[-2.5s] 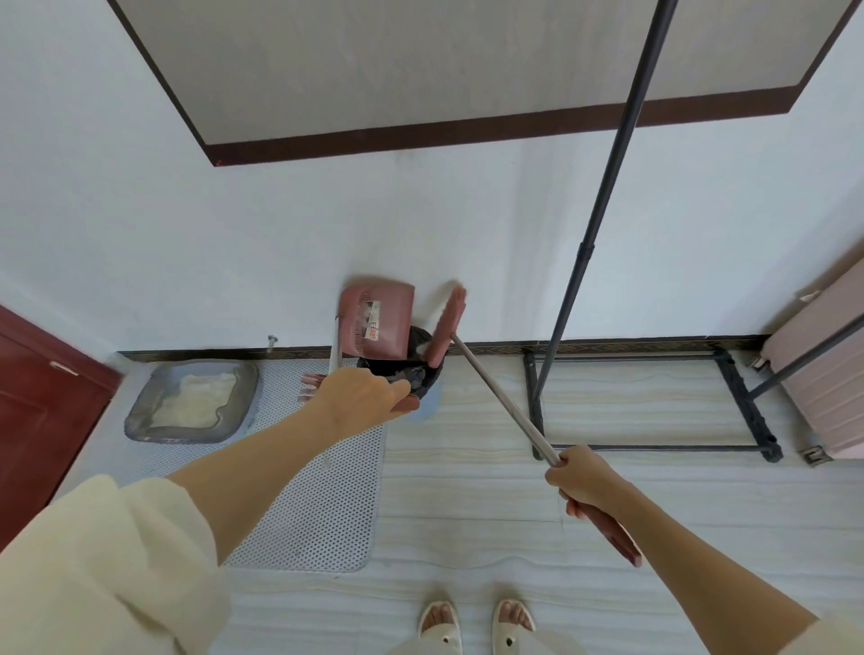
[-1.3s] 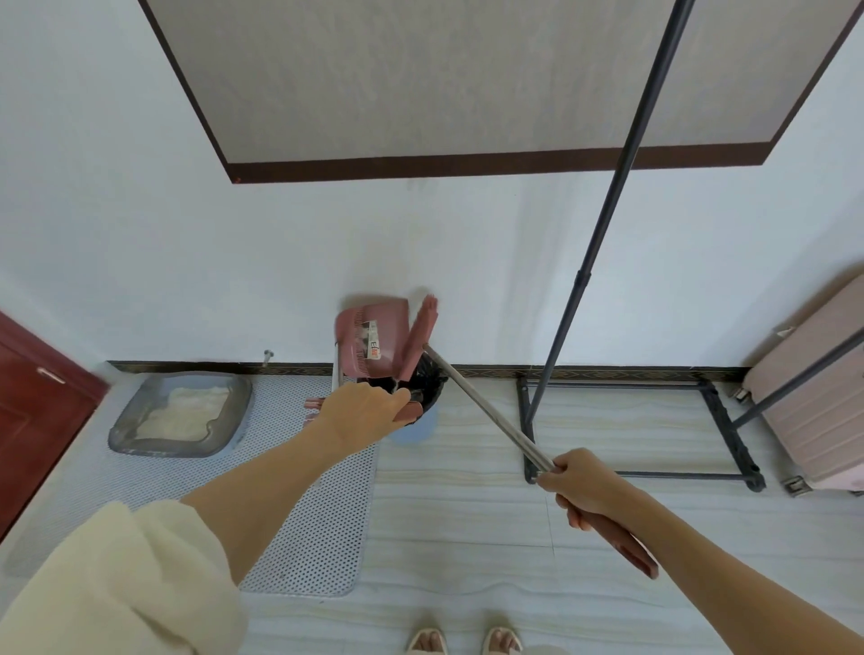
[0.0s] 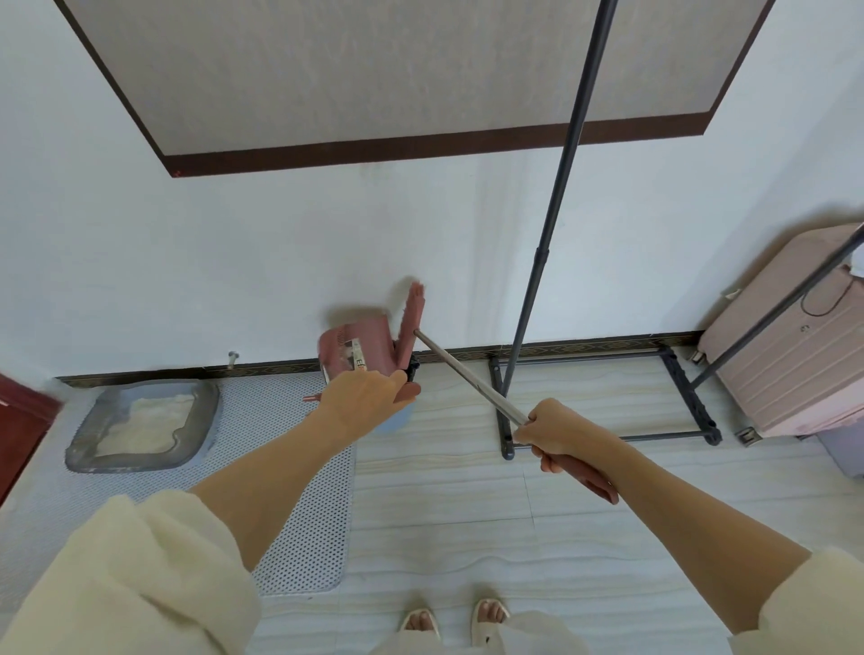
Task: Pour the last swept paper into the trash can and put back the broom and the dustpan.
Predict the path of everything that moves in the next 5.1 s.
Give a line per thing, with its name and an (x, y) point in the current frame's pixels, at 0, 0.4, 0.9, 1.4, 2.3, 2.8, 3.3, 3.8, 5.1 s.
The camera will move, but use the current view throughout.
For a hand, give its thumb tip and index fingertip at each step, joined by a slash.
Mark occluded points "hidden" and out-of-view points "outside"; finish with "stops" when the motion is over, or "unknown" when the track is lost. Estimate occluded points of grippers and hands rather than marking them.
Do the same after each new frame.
pink broom with metal handle: (470, 377) (473, 350) (441, 326) (428, 384) (412, 344) (421, 305) (431, 280) (442, 305) (510, 355)
pink long-handled dustpan: (355, 354) (361, 349) (327, 328) (312, 363) (301, 389) (307, 367) (300, 370) (318, 354) (432, 399)
left hand: (417, 386)/(392, 376) (418, 377)/(396, 365) (379, 330)/(356, 322) (348, 315)/(323, 311) (344, 312)/(320, 325) (343, 303)/(323, 306) (339, 285)/(311, 297) (355, 202)/(323, 229) (446, 263)/(443, 282)
right hand: (524, 437)/(526, 441) (525, 413)/(529, 419) (466, 337)/(472, 334) (472, 412)/(475, 408) (452, 321)/(460, 334) (455, 288)/(462, 299) (459, 265)/(459, 273) (444, 110)/(442, 172) (526, 290)/(537, 305)

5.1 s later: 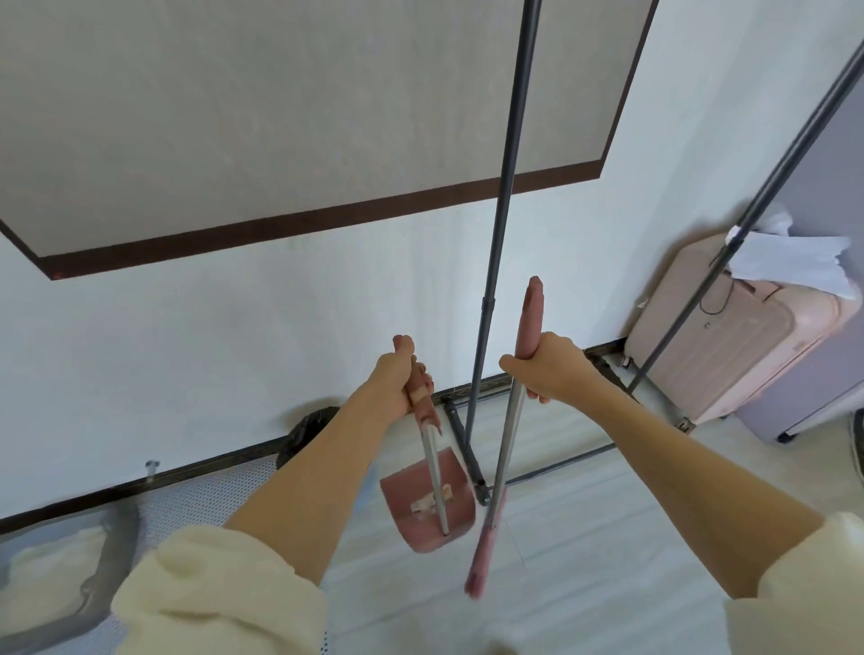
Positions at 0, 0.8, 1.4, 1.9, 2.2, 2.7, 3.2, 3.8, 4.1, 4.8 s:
pink broom with metal handle: (509, 432) (459, 362) (445, 349) (456, 330) (452, 328) (446, 341) (446, 344) (449, 340) (445, 338) (441, 343)
pink long-handled dustpan: (431, 494) (426, 414) (404, 397) (400, 395) (401, 396) (407, 406) (398, 411) stops
left hand: (415, 341)/(417, 363) (426, 350)/(433, 353) (429, 350)/(427, 342) (470, 374)/(439, 365) (466, 379)/(438, 370) (443, 371)/(431, 348) (433, 362)/(428, 355) (436, 360)/(433, 353) (429, 365)/(427, 355) (427, 364)/(423, 356)
right hand: (509, 361)/(525, 376) (468, 323)/(477, 335) (458, 315)/(465, 328) (452, 306)/(463, 330) (451, 314)/(465, 332) (456, 312)/(467, 327) (450, 307)/(457, 322) (459, 312)/(461, 328) (452, 316)/(458, 334) (444, 318)/(452, 335)

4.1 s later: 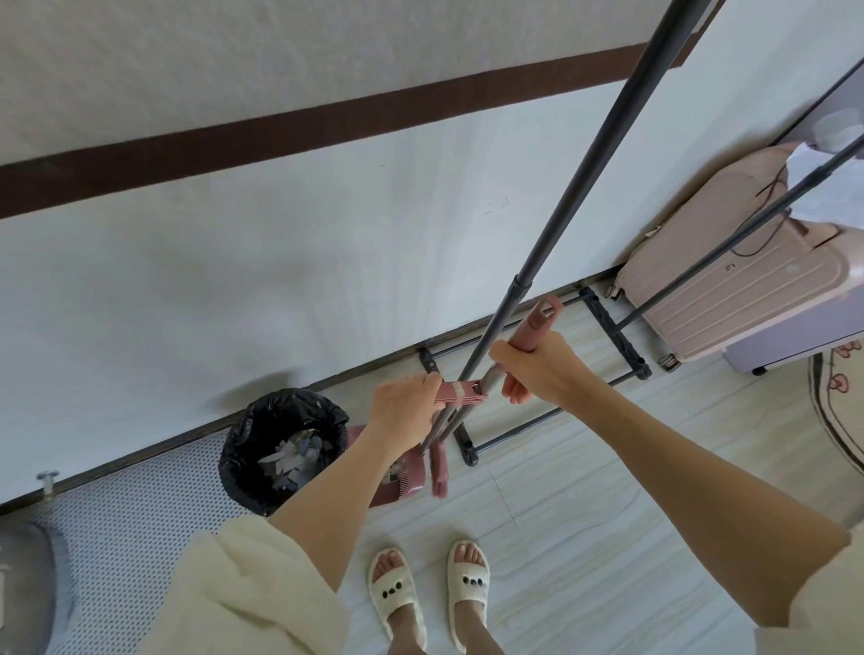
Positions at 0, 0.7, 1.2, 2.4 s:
pink broom with metal handle: (483, 386) (474, 392) (441, 326) (346, 233)
pink long-handled dustpan: (401, 470) (401, 477) (410, 452) (397, 362)
left hand: (440, 395)/(435, 376) (439, 396)/(428, 378) (423, 358)/(423, 379) (369, 277)/(370, 280)
right hand: (496, 349)/(503, 376) (479, 353)/(490, 374) (441, 285)/(440, 280) (430, 267)/(417, 249)

